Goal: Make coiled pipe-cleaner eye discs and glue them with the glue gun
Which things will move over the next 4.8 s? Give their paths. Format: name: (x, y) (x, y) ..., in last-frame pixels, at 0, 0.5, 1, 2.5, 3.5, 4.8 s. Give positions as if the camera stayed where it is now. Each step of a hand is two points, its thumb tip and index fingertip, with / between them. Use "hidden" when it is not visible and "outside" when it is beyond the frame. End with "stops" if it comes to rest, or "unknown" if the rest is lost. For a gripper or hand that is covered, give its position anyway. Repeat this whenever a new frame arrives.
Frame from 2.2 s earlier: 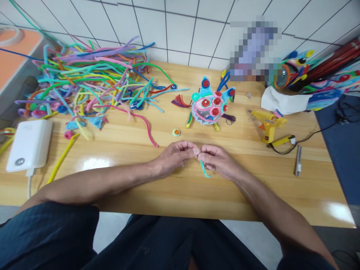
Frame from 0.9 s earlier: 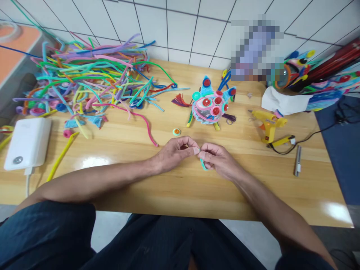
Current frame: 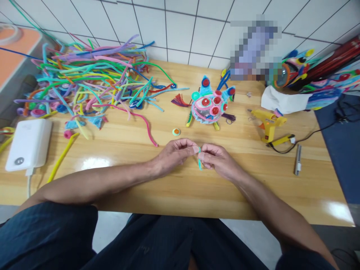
left hand: (201, 147)/(197, 151) (201, 154)/(197, 157) (203, 157)/(201, 156) (201, 150)/(197, 151) (202, 155)/(197, 155) (196, 149)/(194, 152)

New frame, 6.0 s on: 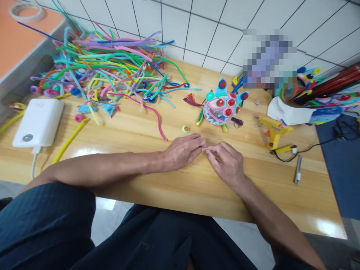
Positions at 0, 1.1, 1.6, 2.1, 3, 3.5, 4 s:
left hand: (203, 148)/(203, 151) (207, 147)/(204, 150) (206, 150)/(205, 153) (211, 148)/(208, 149) (206, 151)/(205, 153) stops

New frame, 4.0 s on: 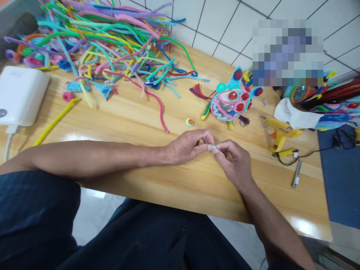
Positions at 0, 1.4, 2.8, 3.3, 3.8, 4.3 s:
right hand: (214, 149)/(214, 153) (213, 148)/(211, 150) (213, 148)/(213, 148) (212, 149)/(211, 143) stops

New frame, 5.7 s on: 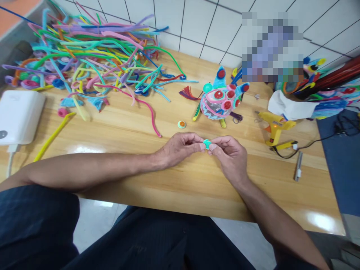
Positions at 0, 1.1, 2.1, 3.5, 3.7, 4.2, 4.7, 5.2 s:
right hand: (209, 145)/(211, 144) (205, 148)/(207, 142) (205, 149)/(208, 144) (207, 147)/(207, 146) (208, 145)/(208, 143) (207, 144)/(209, 142) (206, 147)/(204, 145) (203, 149)/(204, 147)

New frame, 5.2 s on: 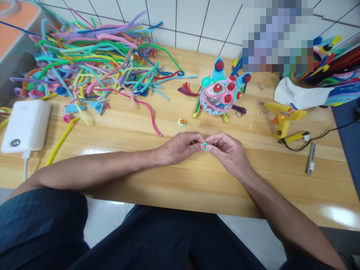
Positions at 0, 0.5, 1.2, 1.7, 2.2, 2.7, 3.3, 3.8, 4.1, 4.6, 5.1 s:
teal pipe cleaner coil: (205, 146) (205, 147) (204, 144) (207, 140) (206, 145) (208, 142) (205, 141) (205, 145) (205, 142) (204, 140) (204, 138)
yellow hot glue gun: (283, 114) (283, 114) (283, 114) (283, 114) (283, 114) (283, 114) (283, 114) (283, 114) (283, 114) (284, 115) (307, 117)
left hand: (206, 146)/(202, 151) (206, 148)/(201, 151) (205, 148)/(199, 152) (208, 141)/(204, 138) (202, 143)/(209, 144) (204, 143)/(208, 144) (209, 142)/(202, 144) (210, 145)/(203, 145) (208, 141)/(201, 142) (206, 140)/(202, 141) (206, 138)/(201, 139)
right hand: (205, 146)/(205, 144) (206, 145)/(208, 144) (205, 145)/(207, 142) (209, 140)/(212, 136) (204, 145)/(208, 138) (206, 143)/(210, 138) (207, 142)/(208, 139) (206, 144)/(206, 144) (236, 129)/(238, 134) (278, 128)/(290, 127) (290, 126)/(291, 121)

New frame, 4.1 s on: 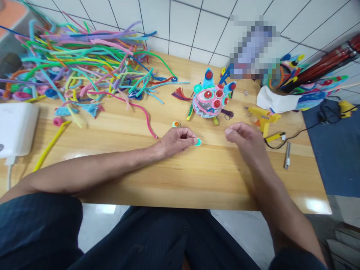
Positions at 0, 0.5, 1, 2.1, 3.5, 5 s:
yellow hot glue gun: (264, 118) (264, 118) (281, 120) (232, 131) (235, 129) (239, 139)
left hand: (200, 142)/(194, 143) (199, 141)/(195, 142) (198, 139)/(195, 141) (199, 141)/(195, 142) (200, 142)/(194, 144) (198, 149)/(195, 151)
right hand: (225, 131)/(227, 135) (260, 129)/(269, 128) (268, 127)/(269, 123) (228, 139)/(234, 141) (233, 134)/(231, 132) (245, 144)/(246, 140)

